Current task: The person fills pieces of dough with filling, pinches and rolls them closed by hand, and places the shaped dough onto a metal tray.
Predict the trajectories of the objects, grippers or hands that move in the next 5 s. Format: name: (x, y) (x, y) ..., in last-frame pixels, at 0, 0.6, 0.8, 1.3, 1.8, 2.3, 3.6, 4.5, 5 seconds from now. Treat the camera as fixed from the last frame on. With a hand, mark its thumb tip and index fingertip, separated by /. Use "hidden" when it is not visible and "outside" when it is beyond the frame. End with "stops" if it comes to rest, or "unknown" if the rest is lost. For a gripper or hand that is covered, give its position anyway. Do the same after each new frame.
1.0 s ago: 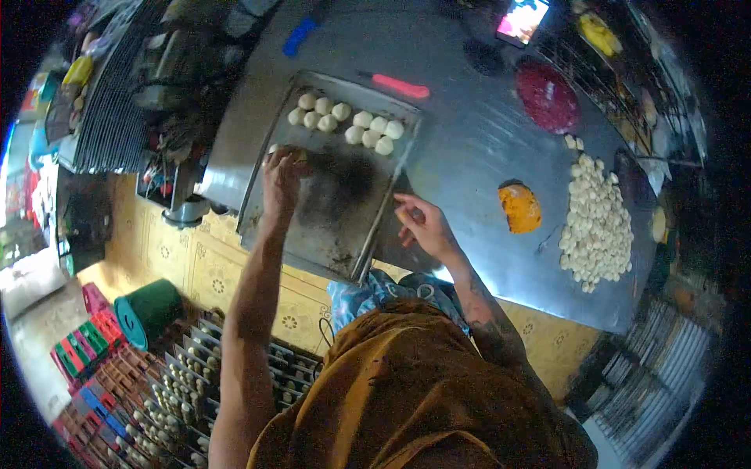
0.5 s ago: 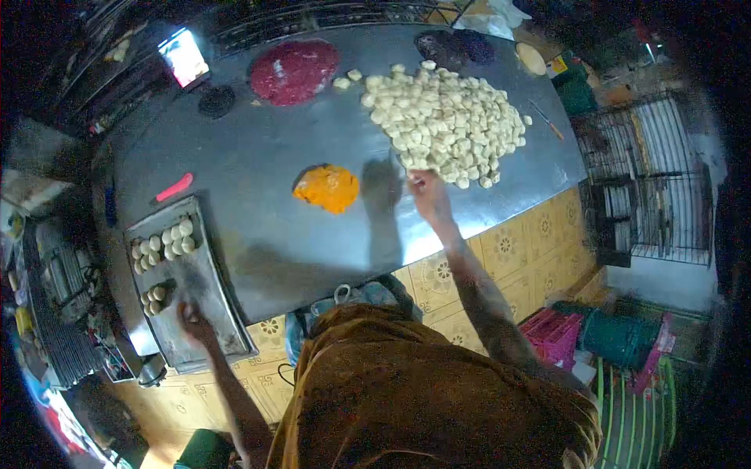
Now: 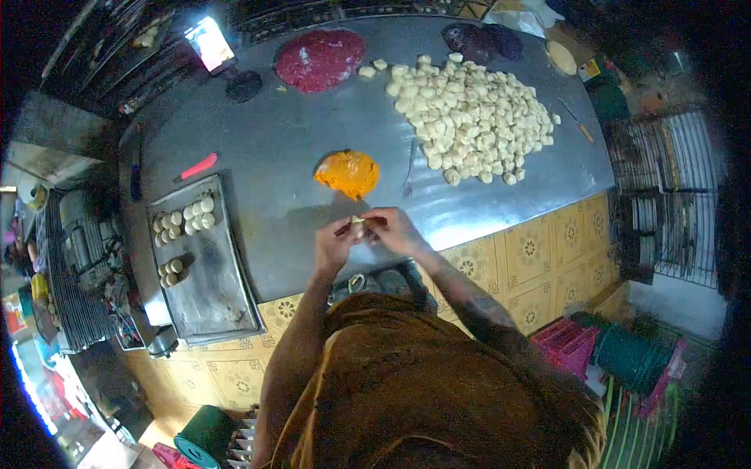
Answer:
small white dough piece: (357, 222) (294, 259) (320, 241) (321, 228) (313, 252) (340, 250) hidden (178, 277) (178, 277)
small white dough piece: hidden hidden hidden hidden hidden hidden hidden (304, 249) (291, 264)
left hand: (349, 226)/(350, 218) (294, 258)/(294, 256) (317, 242)/(322, 244) (313, 234)/(316, 233) (302, 260)/(297, 250) (334, 260)/(330, 253) (182, 283)/(169, 275) (306, 252)/(307, 243) (294, 259)/(297, 259)
right hand: (375, 214)/(370, 206) (371, 189)/(373, 182) (374, 201)/(377, 200) (338, 243)/(329, 235) (312, 260)/(305, 251) (344, 254)/(345, 241) (347, 221)/(343, 214) (380, 186)/(382, 172) (378, 183)/(379, 174)

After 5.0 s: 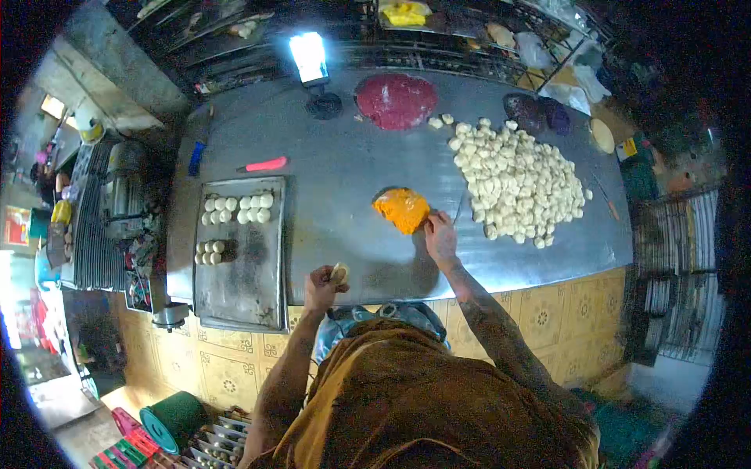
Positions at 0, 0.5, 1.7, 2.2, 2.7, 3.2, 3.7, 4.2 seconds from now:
small white dough piece: (339, 273) (398, 265) (397, 279) (342, 276) (256, 274) (231, 248) (238, 248) (238, 248)
left hand: (341, 271)/(343, 272) (392, 253)/(398, 259) (388, 284)/(386, 282) (327, 279)/(322, 269) (246, 275)/(246, 272) (236, 253)/(231, 240) (355, 279)/(350, 271) (397, 253)/(396, 250)
right hand: (429, 223)/(431, 216) (405, 255)/(403, 248) (400, 277)/(397, 270) (348, 276)/(345, 270) (270, 278)/(259, 264) (431, 234)/(432, 223) (512, 203)/(515, 193) (419, 248)/(418, 237)

